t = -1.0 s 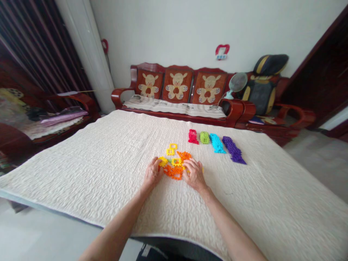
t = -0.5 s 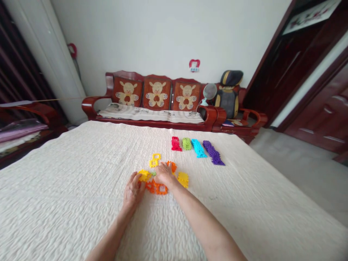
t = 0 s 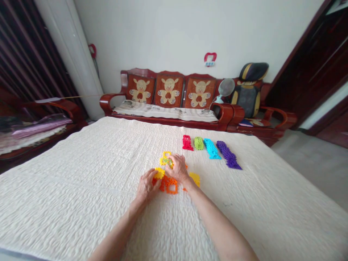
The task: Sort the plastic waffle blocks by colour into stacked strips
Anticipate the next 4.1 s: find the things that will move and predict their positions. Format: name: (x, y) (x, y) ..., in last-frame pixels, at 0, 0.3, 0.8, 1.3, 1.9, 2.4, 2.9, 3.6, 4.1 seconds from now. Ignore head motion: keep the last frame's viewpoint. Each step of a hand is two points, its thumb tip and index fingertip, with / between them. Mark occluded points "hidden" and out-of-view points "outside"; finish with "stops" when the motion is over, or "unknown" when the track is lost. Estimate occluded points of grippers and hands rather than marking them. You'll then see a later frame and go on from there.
small green waffle piece: (169, 161) (175, 157) (192, 158) (200, 148) stops
solid yellow waffle square: (195, 180) (195, 180) (195, 180) (195, 180) (195, 180) (195, 180) (195, 180) (187, 178) (187, 179)
yellow waffle square with round hole: (192, 174) (192, 174) (192, 174) (192, 174) (192, 174) (192, 174) (192, 174) (181, 170) (178, 172)
yellow waffle square with arched opening: hidden hidden (184, 177) (184, 177) (184, 177) (184, 177) (184, 177) (178, 172) (174, 173)
orange waffle triangle: hidden (190, 190) (190, 190) (190, 190) (190, 190) (190, 190) (190, 190) (183, 187) (182, 189)
left hand: (158, 179)/(159, 172) (158, 159)/(158, 157) (160, 152)/(161, 151) (160, 153)/(161, 151) (160, 153)/(161, 152) (158, 151)/(159, 149) (155, 162)/(153, 159) (161, 183)/(157, 171) (160, 183)/(156, 170)
right hand: (168, 165)/(167, 159) (176, 160)/(174, 154) (194, 157)/(190, 155) (202, 150)/(198, 149) (204, 148)/(200, 144) (200, 165)/(197, 164) (199, 168)/(197, 166) (185, 182)/(182, 172) (184, 182)/(183, 172)

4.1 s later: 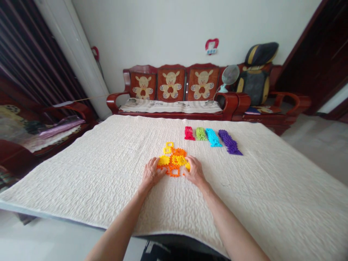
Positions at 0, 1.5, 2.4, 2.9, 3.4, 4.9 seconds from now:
solid yellow waffle square: (188, 165) (191, 163) (207, 156) (205, 155) (206, 153) (202, 148)
left hand: (164, 169)/(160, 159) (155, 148)/(157, 146) stops
right hand: (185, 168)/(184, 159) (191, 165)/(188, 157) (209, 160)/(207, 151) (207, 159)/(202, 151) (207, 157)/(204, 149) (202, 151)/(199, 144)

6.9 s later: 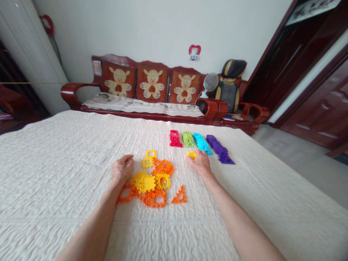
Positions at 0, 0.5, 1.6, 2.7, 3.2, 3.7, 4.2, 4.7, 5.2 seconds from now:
yellow waffle square frame: (151, 154) (151, 154) (151, 154) (150, 154) (184, 161) (191, 171) (191, 183) stops
yellow waffle window square: (147, 164) (147, 164) (147, 164) (147, 164) (176, 158) (187, 164) (186, 170) stops
left hand: (131, 160)/(133, 157) (131, 160)/(133, 157) (131, 159)/(134, 157) (131, 160)/(134, 156) (131, 160)/(133, 157) (125, 162)/(128, 158) (122, 166)/(127, 164) stops
right hand: (189, 156)/(193, 152) (189, 158)/(193, 152) (187, 155)/(190, 149) (153, 154)/(154, 153) (184, 161)/(183, 160) (197, 178)/(194, 175) (197, 172)/(192, 166) (196, 159)/(191, 154) (204, 152)/(198, 149)

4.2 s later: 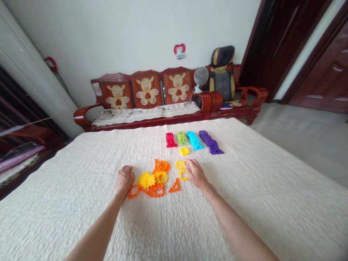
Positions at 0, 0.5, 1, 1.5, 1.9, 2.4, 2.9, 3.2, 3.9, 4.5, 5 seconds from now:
right hand: (187, 165)/(184, 161) (188, 154)/(184, 151) (193, 147)/(190, 145) (191, 147)/(189, 145) (185, 144)/(182, 144) (185, 146)/(183, 147) (186, 148)/(183, 146) (184, 154)/(178, 148) (183, 153)/(180, 146) (182, 152)/(179, 146) (184, 159)/(181, 153)

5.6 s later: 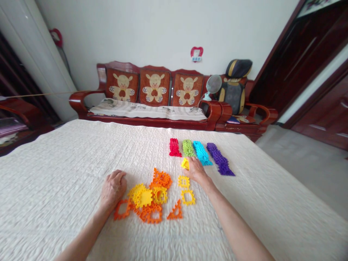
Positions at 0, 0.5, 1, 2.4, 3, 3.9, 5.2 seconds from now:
yellow waffle square frame: (188, 197) (188, 197) (188, 197) (188, 197) (188, 197) (189, 198) (196, 185)
yellow waffle window square: (184, 182) (184, 182) (184, 182) (190, 182) (189, 161) stops
left hand: (123, 177)/(126, 175) (123, 178)/(126, 175) (123, 177)/(126, 176) (123, 178)/(126, 175) (123, 177)/(127, 175) (121, 171)/(123, 172) (144, 171)/(146, 172)
right hand: (185, 168)/(186, 161) (186, 165)/(186, 156) (189, 167)/(185, 160) (196, 188)/(190, 177) (193, 166)/(190, 159) (188, 206)/(183, 194) (197, 183)/(194, 177)

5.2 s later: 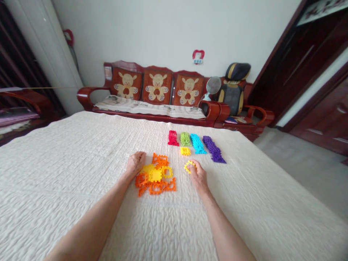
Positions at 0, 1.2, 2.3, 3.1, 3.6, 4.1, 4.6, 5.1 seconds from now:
yellow waffle square frame: (190, 167) (183, 151) (180, 150) (180, 150) hidden hidden hidden hidden
solid yellow waffle square: (155, 175) (155, 175) (155, 175) (178, 156) (184, 155) (184, 152) stops
yellow waffle square with arched opening: (167, 173) (167, 173) (167, 173) (167, 173) (167, 173) (167, 173) (167, 173) (161, 168)
right hand: (191, 164)/(189, 161) (183, 157)/(183, 148) (168, 168)/(163, 163) (181, 156)/(179, 157) (190, 157)/(186, 152) (190, 156)/(189, 148) (182, 160)/(179, 152) (170, 170)/(169, 169)

